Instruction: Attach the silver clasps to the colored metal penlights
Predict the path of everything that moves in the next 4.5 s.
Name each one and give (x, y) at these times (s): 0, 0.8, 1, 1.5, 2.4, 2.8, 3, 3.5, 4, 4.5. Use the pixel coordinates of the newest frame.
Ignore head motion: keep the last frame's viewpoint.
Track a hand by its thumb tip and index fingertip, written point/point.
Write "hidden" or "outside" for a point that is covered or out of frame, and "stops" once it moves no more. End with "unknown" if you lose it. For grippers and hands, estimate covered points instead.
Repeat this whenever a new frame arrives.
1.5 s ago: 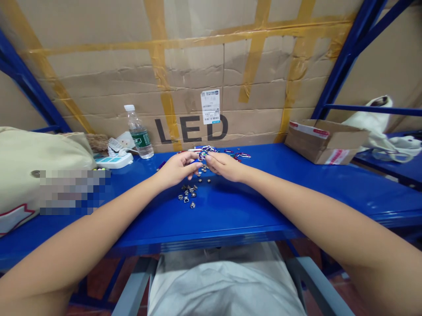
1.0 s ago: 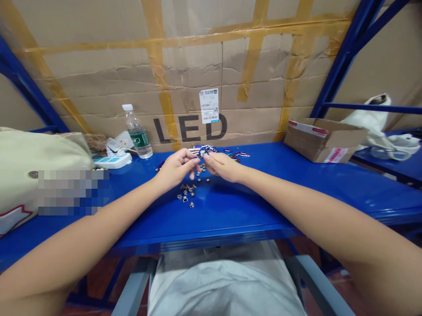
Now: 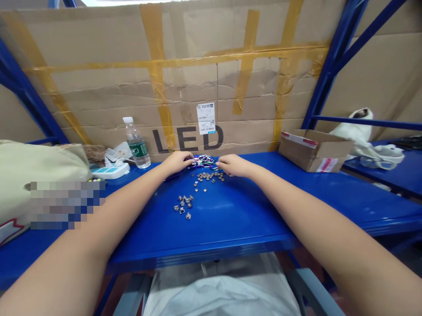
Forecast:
purple metal penlight: (187, 162) (176, 172) (177, 176) (185, 179) (186, 179) (185, 179) (185, 179) (186, 180) (188, 182) (189, 182)
left hand: (194, 161)/(194, 162) (182, 177)/(181, 175) (183, 180)/(182, 177) (190, 186)/(191, 182) (189, 185)/(191, 182) (189, 185)/(191, 181) (189, 185)/(191, 181) (189, 186)/(192, 181) (191, 187)/(194, 183) (192, 187)/(195, 186)
right hand: (216, 163)/(222, 169) (206, 183)/(204, 181) (202, 188)/(201, 186) (207, 188)/(205, 187) (209, 190)/(207, 192) (197, 190)/(196, 190) (202, 188)/(197, 190) (204, 193)/(201, 193) (200, 177)/(196, 179) (201, 177)/(197, 179)

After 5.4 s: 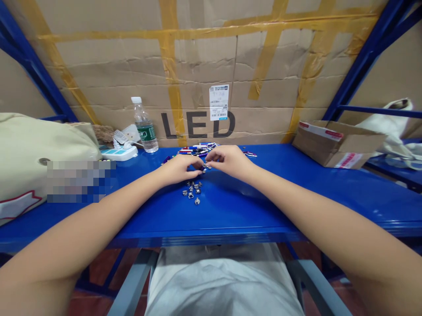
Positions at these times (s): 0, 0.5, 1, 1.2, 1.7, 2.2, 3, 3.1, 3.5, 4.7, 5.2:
left hand: (201, 173)/(203, 169) (201, 173)/(203, 170) (198, 171)/(201, 168) (196, 170)/(199, 167) stops
right hand: (209, 163)/(206, 163) (208, 165)/(206, 167) (210, 163)/(206, 164) (208, 164)/(204, 163) (208, 169)/(204, 169) (211, 172)/(209, 173) (214, 173)/(211, 175) (213, 174)/(209, 175) (214, 171)/(211, 174) (208, 170)/(205, 171) (200, 177)/(197, 175)

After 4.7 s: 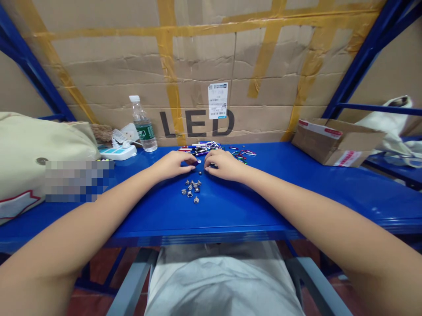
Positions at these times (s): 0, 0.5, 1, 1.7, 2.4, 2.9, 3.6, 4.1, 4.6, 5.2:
purple metal penlight: (191, 162) (191, 163) (191, 163) (195, 163) (194, 164) (191, 162) (196, 164) (200, 160) (200, 160) (202, 157)
silver clasp cap: hidden hidden hidden hidden hidden (223, 157) (212, 155) (209, 156) stops
left hand: (194, 167)/(197, 164) (194, 168)/(197, 164) (193, 168)/(197, 164) (196, 168)/(199, 164) (196, 168)/(199, 165) (194, 167)/(197, 163) (196, 167)/(200, 164) (200, 165)/(202, 164) (204, 162)/(205, 165) (204, 161)/(206, 159)
right hand: (207, 169)/(204, 170) (199, 176)/(196, 174) (205, 162)/(203, 163) (204, 160)/(200, 160) (204, 163)/(202, 164) (224, 160)/(225, 160) (214, 156)/(212, 157) (209, 155)/(211, 161) stops

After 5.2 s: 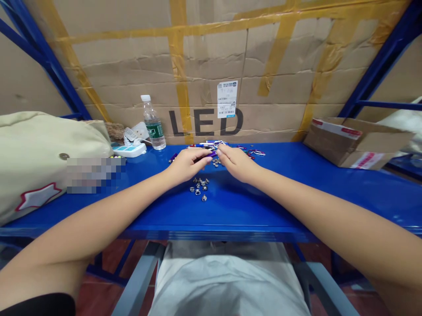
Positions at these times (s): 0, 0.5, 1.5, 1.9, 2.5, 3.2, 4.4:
silver clasp cap: (217, 153) (217, 154) (216, 151) (216, 150) (213, 165) (218, 152) (215, 152)
right hand: (217, 152)/(219, 160) (217, 154)/(221, 161) (217, 149)/(221, 160) (217, 150)/(219, 156) (208, 160)/(214, 168) (219, 148)/(224, 158) (216, 150)/(216, 157)

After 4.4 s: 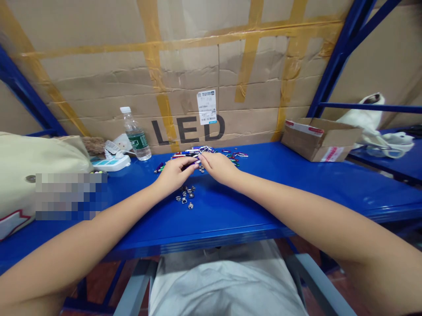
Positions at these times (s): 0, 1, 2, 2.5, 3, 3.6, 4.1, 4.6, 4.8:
right hand: (200, 157)/(200, 164) (198, 153)/(208, 171) (200, 157)/(204, 164) (200, 160)/(204, 169) (198, 160)/(204, 167) (200, 158)/(204, 158) (204, 168)/(206, 170) (198, 161)/(202, 170) (202, 165)/(205, 166)

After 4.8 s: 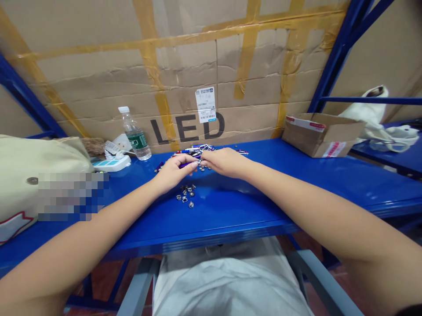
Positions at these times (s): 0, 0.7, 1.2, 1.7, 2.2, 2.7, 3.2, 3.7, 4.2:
silver clasp cap: (200, 162) (199, 162) (198, 161) (200, 166) (199, 168) (201, 163) (209, 157) (211, 166) (210, 168)
left hand: (199, 163)/(198, 164) (198, 166)/(199, 163) (197, 163)/(196, 163) (199, 169)/(197, 168) (197, 171)/(198, 168) (199, 165)/(198, 165) (194, 168)/(197, 165) (190, 171)/(192, 167) (191, 173)/(194, 167)
right hand: (202, 163)/(205, 165) (197, 155)/(201, 170) (203, 164)/(205, 164) (200, 167)/(206, 175) (200, 166)/(206, 173) (201, 159)/(206, 168) (208, 156)/(215, 162) (211, 167)/(219, 172) (210, 171)/(218, 175)

